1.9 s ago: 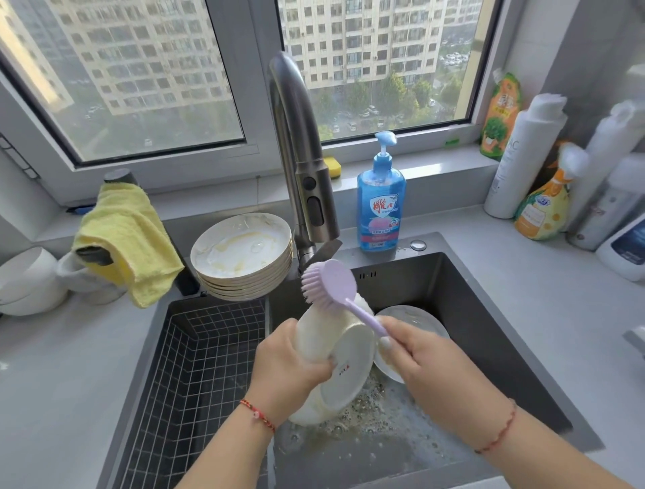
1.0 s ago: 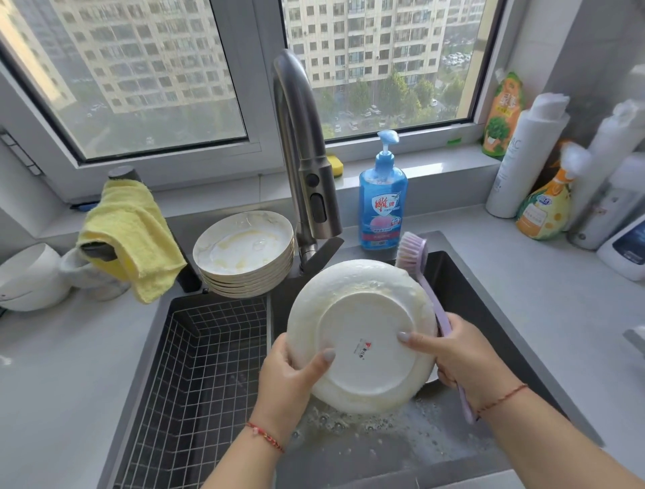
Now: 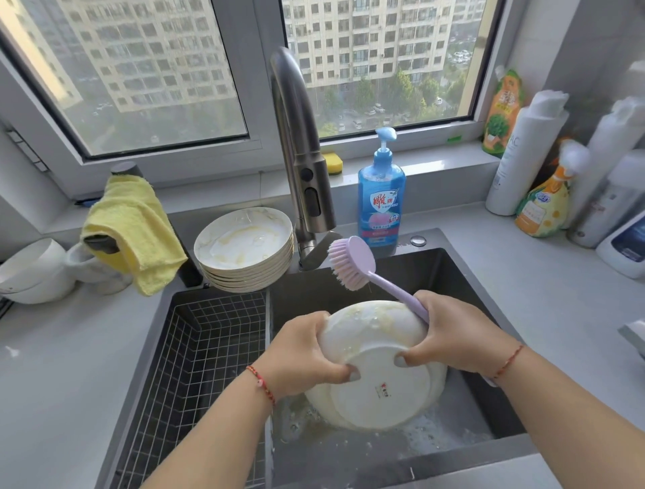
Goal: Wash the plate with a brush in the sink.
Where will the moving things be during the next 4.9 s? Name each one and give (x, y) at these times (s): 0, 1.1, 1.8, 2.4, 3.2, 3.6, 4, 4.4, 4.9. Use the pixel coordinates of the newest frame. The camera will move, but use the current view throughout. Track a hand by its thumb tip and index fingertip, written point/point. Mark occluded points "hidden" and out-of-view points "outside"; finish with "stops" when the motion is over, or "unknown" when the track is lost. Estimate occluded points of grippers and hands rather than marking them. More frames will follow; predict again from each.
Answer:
purple dish brush: (393, 289) (411, 324) (413, 335) (408, 327) (388, 317) (389, 318) (398, 320) (417, 328) (441, 326)
white deep plate: (375, 365) (323, 329) (226, 281) (240, 246) (243, 232) (243, 233) (244, 234) (243, 236) (232, 243)
left hand: (357, 374)/(342, 343) (321, 337)/(294, 324) (216, 310)/(211, 314) (236, 281)/(235, 265) (231, 273)/(243, 255) (230, 271)/(252, 251) (254, 297)/(278, 282) (252, 276)/(277, 256) (336, 339)/(330, 327)
right hand: (392, 362)/(408, 325) (423, 338)/(403, 333) (432, 347)/(411, 329) (425, 338)/(408, 317) (405, 325)/(391, 305) (406, 326)/(391, 305) (414, 329)/(399, 309) (432, 339)/(415, 322) (454, 338)/(432, 319)

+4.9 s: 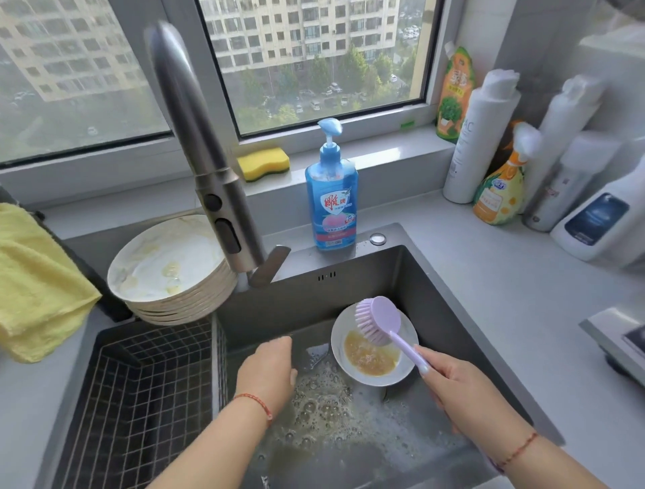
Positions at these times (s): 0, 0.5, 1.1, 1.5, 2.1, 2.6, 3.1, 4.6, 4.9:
purple dish brush: (405, 347) (418, 344) (423, 327) (424, 331) (425, 333) (389, 347) (333, 392) (360, 369) (310, 400)
white deep plate: (373, 345) (373, 345) (373, 345) (374, 343) (369, 339) (331, 352) (334, 370) (307, 372) (323, 373)
left hand: (295, 363)/(289, 349) outside (340, 379)/(337, 384) (338, 358)/(339, 371) (345, 360)/(347, 346) (312, 386)/(308, 349) (286, 374)/(302, 367) (252, 383)/(269, 367) (255, 384)/(290, 372)
right hand: (420, 359)/(396, 340) (433, 353)/(413, 351) (436, 337)/(414, 323) (437, 342)/(418, 331) (440, 345)/(420, 334) (405, 357)/(392, 346) (351, 390)/(324, 383) (394, 394)/(351, 341) (338, 408)/(306, 382)

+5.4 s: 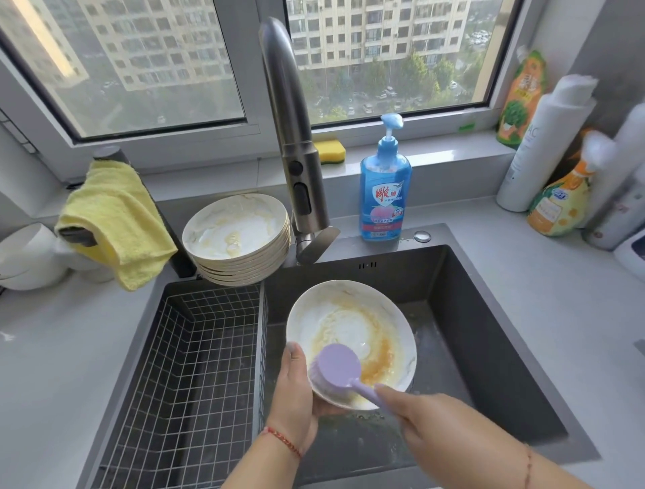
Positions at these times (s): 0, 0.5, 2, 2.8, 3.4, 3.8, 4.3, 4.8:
purple dish brush: (363, 389) (364, 333) (423, 320) (435, 375) (403, 318) (362, 317) (343, 331) (413, 337)
white deep plate: (351, 344) (364, 354) (355, 345) (377, 354) (328, 328) (331, 345) (335, 351) (332, 328)
left hand: (291, 340)/(320, 338) (304, 342)/(336, 340) (299, 343)/(329, 346) (385, 434)/(366, 383) (331, 332)/(309, 320) (332, 342)/(317, 324) (330, 355)/(322, 330) (332, 334)/(306, 311)
right hand: (393, 394)/(350, 364) (384, 353)/(359, 306) (406, 332)/(415, 341) (417, 364)/(405, 355) (412, 313)/(397, 319) (376, 336)/(357, 309) (367, 353)/(340, 331) (386, 329)/(396, 349)

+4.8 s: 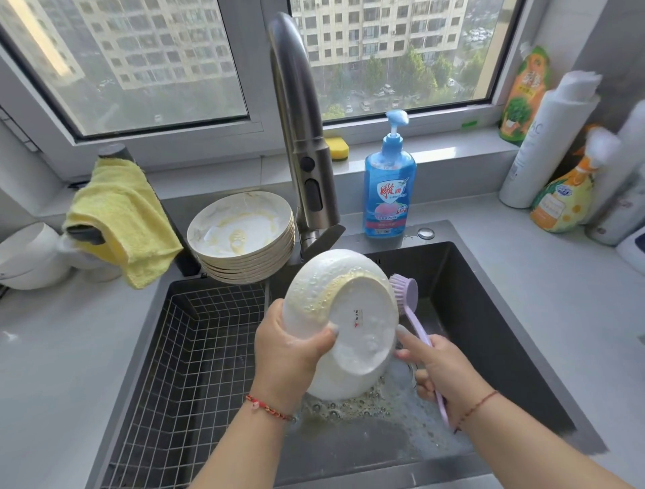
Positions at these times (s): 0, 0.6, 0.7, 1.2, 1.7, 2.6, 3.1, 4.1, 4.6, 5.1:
purple dish brush: (420, 333) (407, 292) (391, 291) (413, 304) (411, 314) (415, 329) (400, 289) (330, 339) (375, 313) (378, 311)
white deep plate: (341, 325) (351, 351) (353, 366) (333, 325) (326, 319) (336, 319) (346, 351) (336, 342) (318, 348) (305, 346)
left hand: (341, 331)/(314, 308) (343, 346)/(317, 312) (346, 359)/(329, 324) (333, 336)/(310, 317) (327, 333)/(304, 315) (339, 333)/(308, 307) (336, 349)/(313, 313) (321, 352)/(303, 324) (317, 363)/(295, 345) (304, 356)/(280, 335)
right hand: (394, 325)/(403, 345) (379, 338)/(399, 310) (374, 354)/(393, 311) (426, 320)/(411, 296) (425, 324)/(401, 309) (390, 322)/(396, 338) (375, 336)/(388, 305) (357, 369)/(308, 325) (394, 324)/(356, 307) (396, 324)/(373, 306)

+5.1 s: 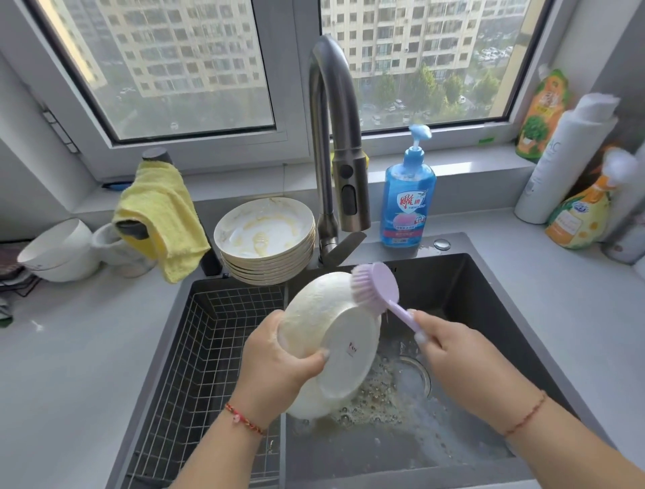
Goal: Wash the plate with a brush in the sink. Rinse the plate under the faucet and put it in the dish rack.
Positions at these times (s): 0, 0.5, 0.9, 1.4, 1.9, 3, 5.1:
purple dish brush: (401, 314) (412, 334) (413, 344) (405, 333) (392, 330) (424, 319) (389, 315)
white deep plate: (331, 344) (327, 310) (286, 275) (266, 230) (261, 226) (265, 224) (267, 221)
left hand: (329, 354)/(307, 332) (312, 356)/(296, 345) (267, 302)/(274, 317) (251, 266)/(262, 261) (255, 266)/(260, 256) (289, 257)/(286, 252) unknown
right hand: (419, 326)/(396, 309) (429, 344)/(413, 343) (430, 356)/(417, 358) (422, 341)/(410, 345) (408, 338)/(398, 346) (425, 346)/(430, 334) (398, 335)/(379, 337)

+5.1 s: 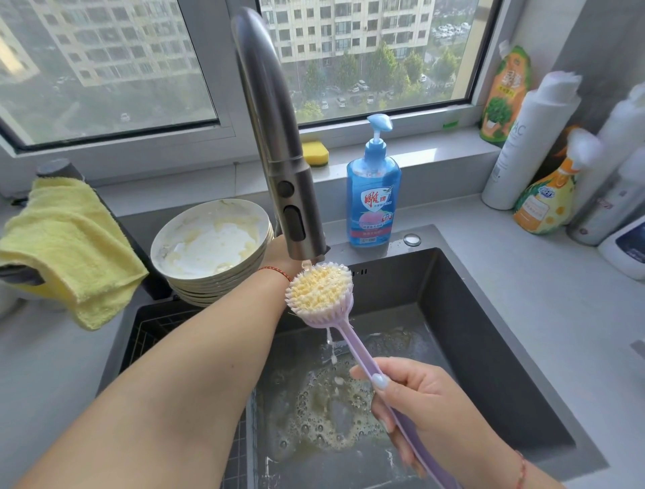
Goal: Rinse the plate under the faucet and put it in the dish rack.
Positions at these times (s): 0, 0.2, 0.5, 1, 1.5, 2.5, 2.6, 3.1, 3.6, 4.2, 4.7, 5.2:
purple dish brush: (357, 348) (357, 349) (356, 349) (355, 350) (359, 368) (386, 373) (386, 365) (350, 350) (338, 361) (389, 369) (390, 364) (435, 351)
metal faucet lever: hidden hidden hidden (324, 251) (320, 252) hidden hidden hidden (306, 263) stops
right hand: (368, 371)/(347, 377) (368, 371)/(347, 375) (368, 370)/(345, 378) (367, 370)/(344, 375) (372, 394)/(351, 402) (422, 392)/(402, 399) (418, 387)/(395, 391) (370, 363)/(347, 364) (350, 365)/(374, 384) (396, 368)/(414, 384) (411, 367)/(415, 394) (446, 368)/(446, 373)

